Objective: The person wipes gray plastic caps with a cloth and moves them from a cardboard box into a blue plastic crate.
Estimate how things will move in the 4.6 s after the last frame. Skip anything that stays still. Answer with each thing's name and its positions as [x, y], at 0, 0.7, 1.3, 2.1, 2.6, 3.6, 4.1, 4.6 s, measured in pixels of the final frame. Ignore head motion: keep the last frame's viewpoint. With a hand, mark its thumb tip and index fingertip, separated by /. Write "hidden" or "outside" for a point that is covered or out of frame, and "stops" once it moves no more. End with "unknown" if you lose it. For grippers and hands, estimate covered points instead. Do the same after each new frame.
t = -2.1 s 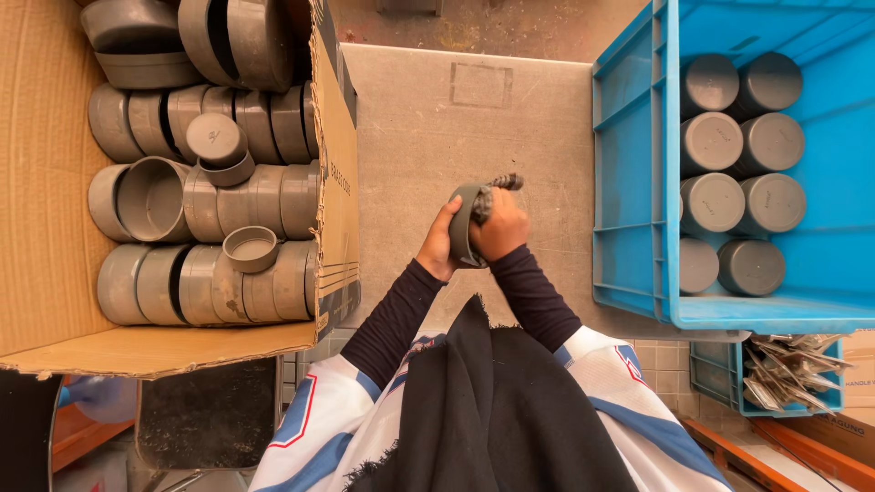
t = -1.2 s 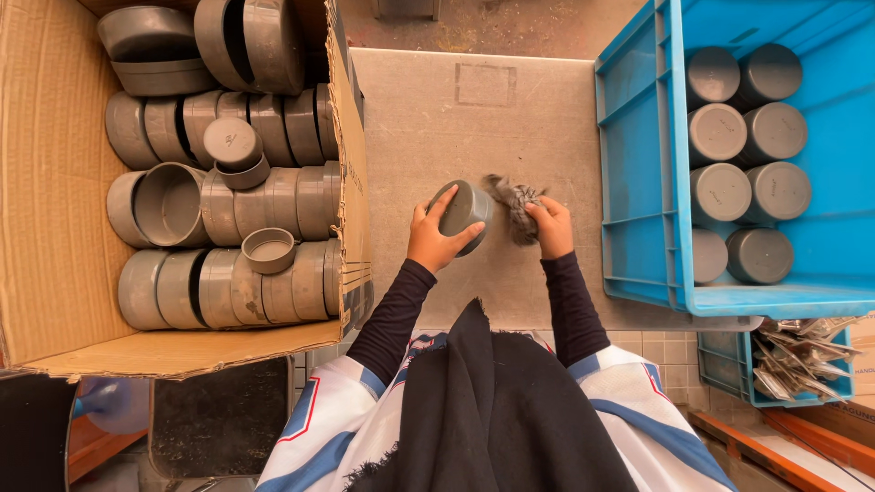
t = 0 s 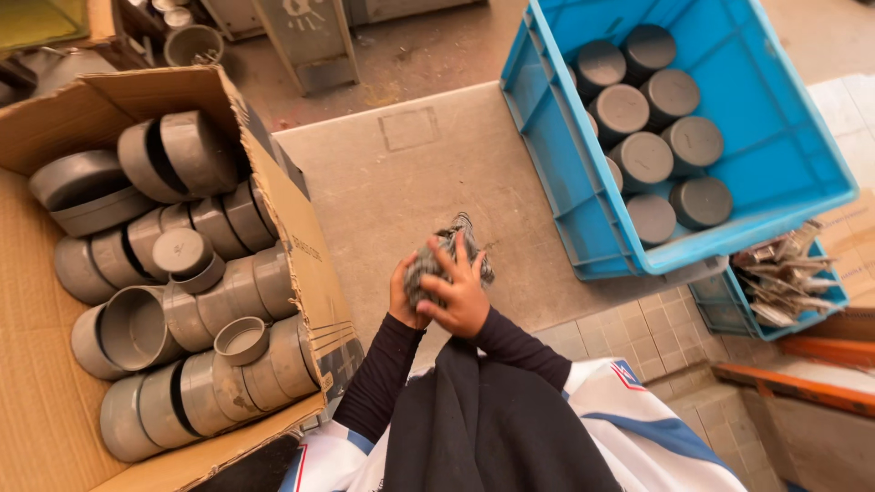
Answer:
gray plastic cap: [435, 273] [430, 273] [450, 265] [523, 225] [682, 168] [736, 191] stops
striped gray cloth: [448, 260] [443, 268] [476, 304] [457, 257] stops
left hand: [415, 254]/[443, 248] [402, 251]/[414, 237] [408, 262]/[430, 242] [524, 269]/[475, 208] [670, 231]/[644, 137] [752, 225]/[718, 168] [744, 221]/[723, 155] [748, 217]/[719, 152]
right hand: [411, 312]/[418, 288] [406, 298]/[410, 269] [469, 238]/[464, 233] [524, 283]/[544, 180] [673, 227]/[720, 128] [748, 233]/[731, 172] [746, 204]/[727, 174] [746, 188]/[730, 178]

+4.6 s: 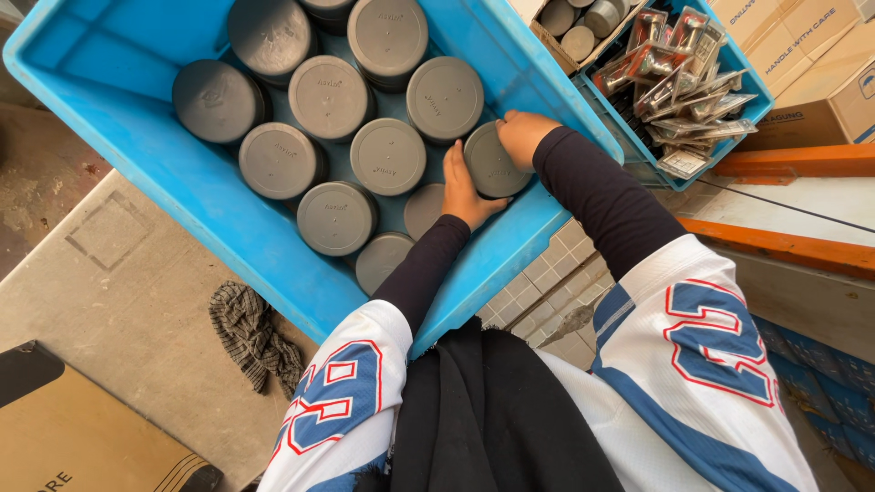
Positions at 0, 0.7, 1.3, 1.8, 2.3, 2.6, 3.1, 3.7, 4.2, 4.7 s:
gray plastic cap: [496, 160] [495, 159] [479, 177] stops
left hand: [522, 198]/[460, 122] [513, 201]/[457, 133] [448, 232]/[386, 150] [255, 375]/[189, 380] outside outside outside outside outside outside
right hand: [515, 151]/[502, 132] [523, 156]/[529, 166] [446, 191]/[447, 136] [237, 382]/[229, 336] outside outside outside outside outside outside

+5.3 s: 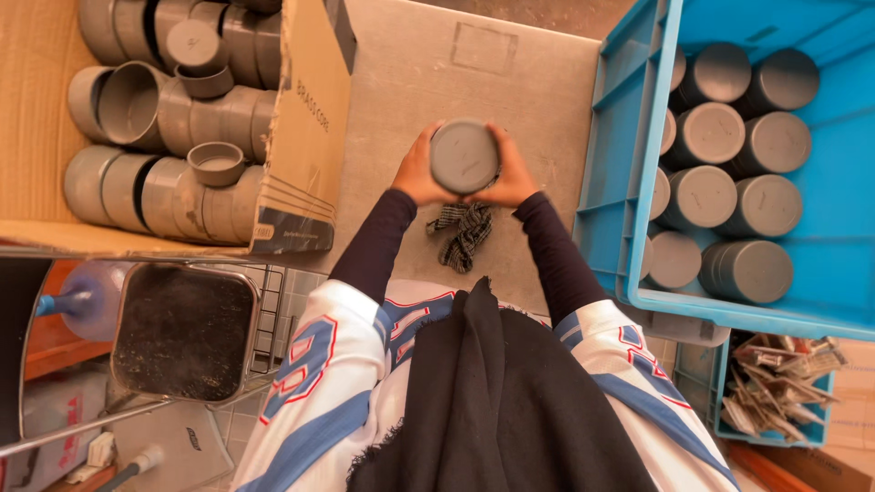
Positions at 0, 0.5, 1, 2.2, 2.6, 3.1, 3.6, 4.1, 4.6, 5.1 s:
gray plastic cap: [463, 156] [430, 195] [442, 193] [445, 200] [447, 197] [442, 198] [448, 195] [447, 194] [452, 198] [456, 199]
striped gray cloth: [462, 232] [492, 198] [474, 220] [457, 202] [455, 225] [449, 184] [484, 235] [464, 204] [445, 191] [443, 206]
left hand: [476, 207]/[450, 116] [444, 236]/[414, 170] [456, 232]/[431, 166] [452, 240]/[431, 175] [444, 222]/[430, 173] [448, 218]/[428, 185] [456, 236]/[432, 174] [453, 227]/[431, 172] [438, 223]/[426, 180] [445, 221]/[435, 177]
right hand: [453, 213]/[483, 113] [453, 227]/[468, 184] [476, 211]/[485, 186] [440, 190]/[432, 156] [439, 227]/[421, 219] [414, 190]/[415, 158] [502, 228]/[486, 219] [422, 245]/[426, 194] [423, 197]/[411, 166] [430, 207]/[412, 190]

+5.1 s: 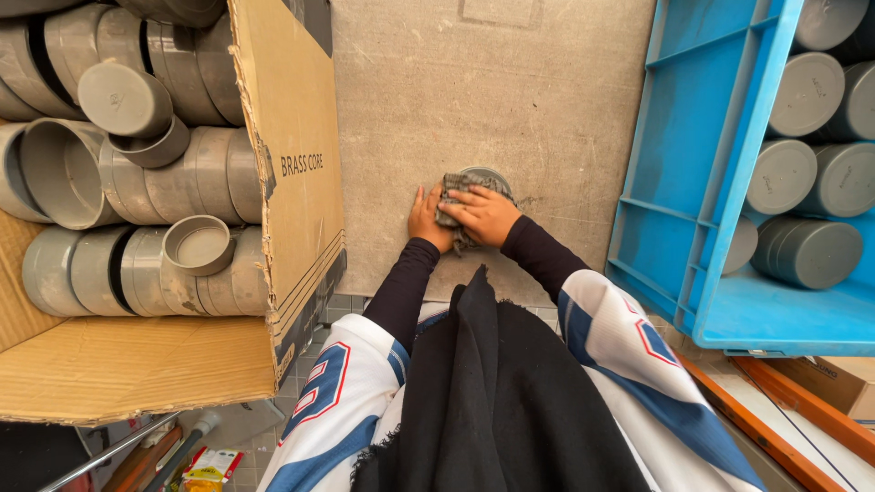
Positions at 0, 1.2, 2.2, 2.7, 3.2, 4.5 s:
gray plastic cap: [479, 200] [475, 200] [479, 200] [479, 212] [500, 235] [496, 231]
striped gray cloth: [462, 204] [500, 220] [478, 200] [489, 223] [542, 201] [533, 201]
left hand: [467, 224]/[451, 176] [476, 232]/[455, 170] [463, 214]/[454, 169] [509, 227]/[475, 178] [481, 254]/[470, 235] [520, 261]/[484, 222]
right hand: [451, 221]/[428, 205] [473, 238]/[485, 208] [453, 225]/[432, 204] [468, 264]/[480, 199] [545, 226]/[545, 212] [502, 255]/[508, 204]

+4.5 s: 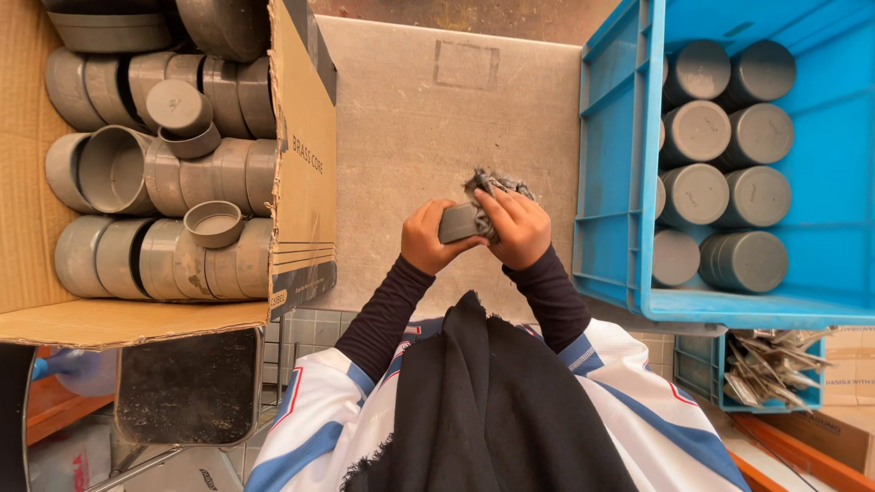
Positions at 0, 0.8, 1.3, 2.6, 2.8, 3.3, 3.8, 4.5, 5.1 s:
gray plastic cap: [468, 221] [461, 209] [461, 206] [447, 222] [465, 224] [471, 235] [472, 231] [463, 197] [446, 183]
striped gray cloth: [495, 194] [491, 184] [499, 193] [498, 222] [460, 203] [457, 233] [468, 247] [473, 206] [525, 183]
left hand: [488, 245]/[458, 217] [472, 227]/[447, 215] [464, 204]/[454, 188] [408, 202]/[451, 187] [431, 202]/[465, 191] [439, 211]/[479, 208] [443, 206]/[464, 189] [447, 174]/[472, 181] [403, 158]/[421, 163]
right hand: [473, 238]/[477, 200] [494, 199]/[486, 180] [497, 201]/[493, 189] [502, 204]/[518, 195] [440, 241]/[461, 199] [462, 240]/[448, 236] [459, 247]/[452, 249] [447, 246]/[456, 217] [502, 181]/[506, 179]

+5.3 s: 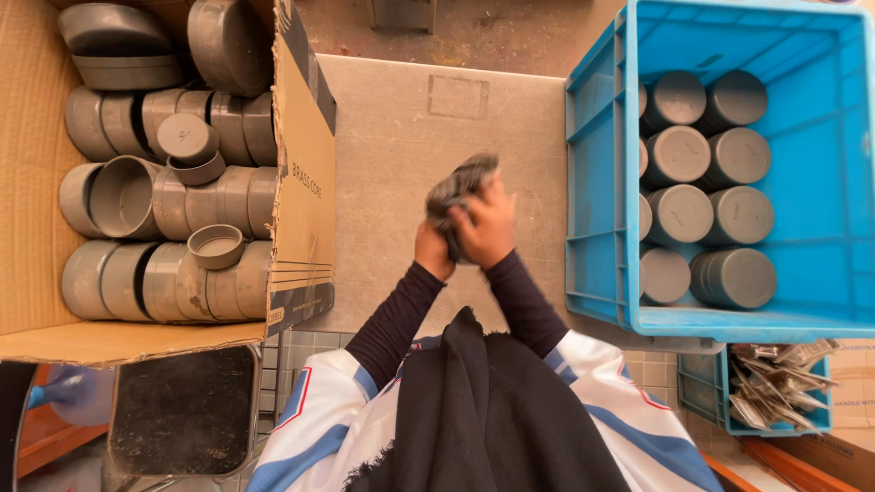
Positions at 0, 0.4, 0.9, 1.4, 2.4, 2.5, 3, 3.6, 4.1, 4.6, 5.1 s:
gray plastic cap: [455, 219] [440, 187] [468, 198] [438, 192] [473, 238] [486, 269] [462, 221] [605, 181] [745, 242] [696, 266] [688, 268]
striped gray cloth: [461, 191] [433, 215] [451, 225] [465, 203] [505, 207] [494, 225] [521, 241] stops
left hand: [431, 190]/[460, 190] [395, 167]/[439, 172] [437, 186]/[466, 187] [388, 182]/[416, 174] [453, 213]/[468, 218] [479, 226]/[486, 234] [438, 190]/[458, 193] [593, 249]/[589, 135] [725, 293]/[752, 204] [692, 313]/[690, 239] [673, 309]/[682, 242]
right hand: [448, 209]/[458, 202] [445, 240]/[429, 228] [423, 248]/[441, 244] [460, 236]/[453, 218] [505, 204]/[498, 199] [484, 221]/[481, 220] [447, 272]/[492, 182] [581, 239]/[666, 144] [718, 289]/[788, 209] [698, 302]/[699, 239] [714, 278]/[693, 251]

